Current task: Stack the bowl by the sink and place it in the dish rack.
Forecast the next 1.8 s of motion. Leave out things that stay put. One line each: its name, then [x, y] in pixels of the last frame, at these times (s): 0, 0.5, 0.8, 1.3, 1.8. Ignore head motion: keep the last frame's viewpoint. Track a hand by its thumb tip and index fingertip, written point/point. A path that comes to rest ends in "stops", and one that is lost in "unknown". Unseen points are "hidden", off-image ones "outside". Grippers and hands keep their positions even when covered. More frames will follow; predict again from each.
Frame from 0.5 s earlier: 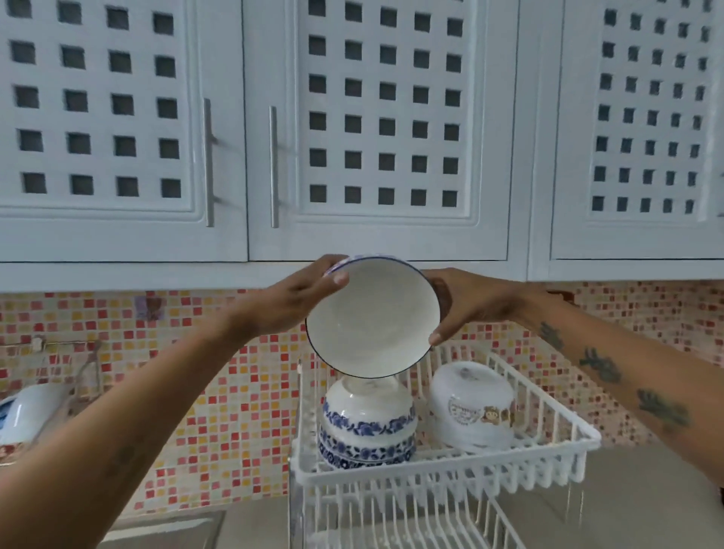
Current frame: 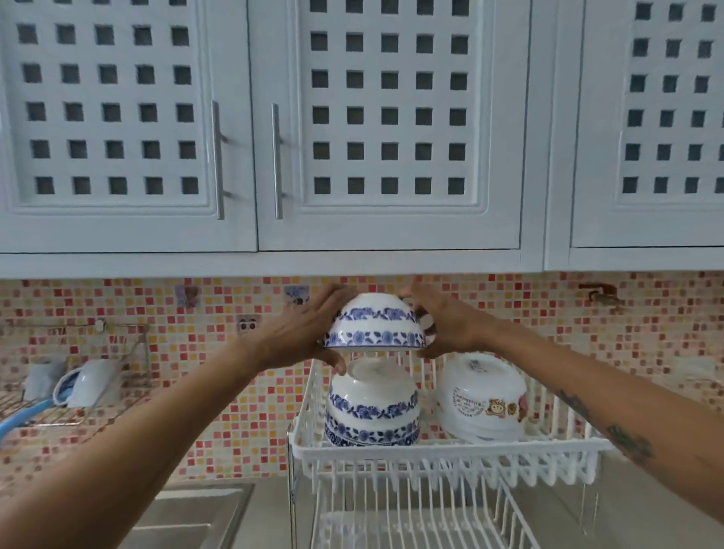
white bowl with blue floral pattern: [376, 324] [375, 357] [374, 368] [372, 375] [374, 377]
left hand: [353, 365]/[359, 286] [354, 403]/[361, 328] [352, 414]/[358, 341] [353, 422]/[360, 355] [357, 419]/[362, 355]
right hand: [417, 353]/[397, 297] [408, 374]/[392, 330] [411, 382]/[393, 342] [417, 392]/[390, 356] [414, 405]/[392, 350]

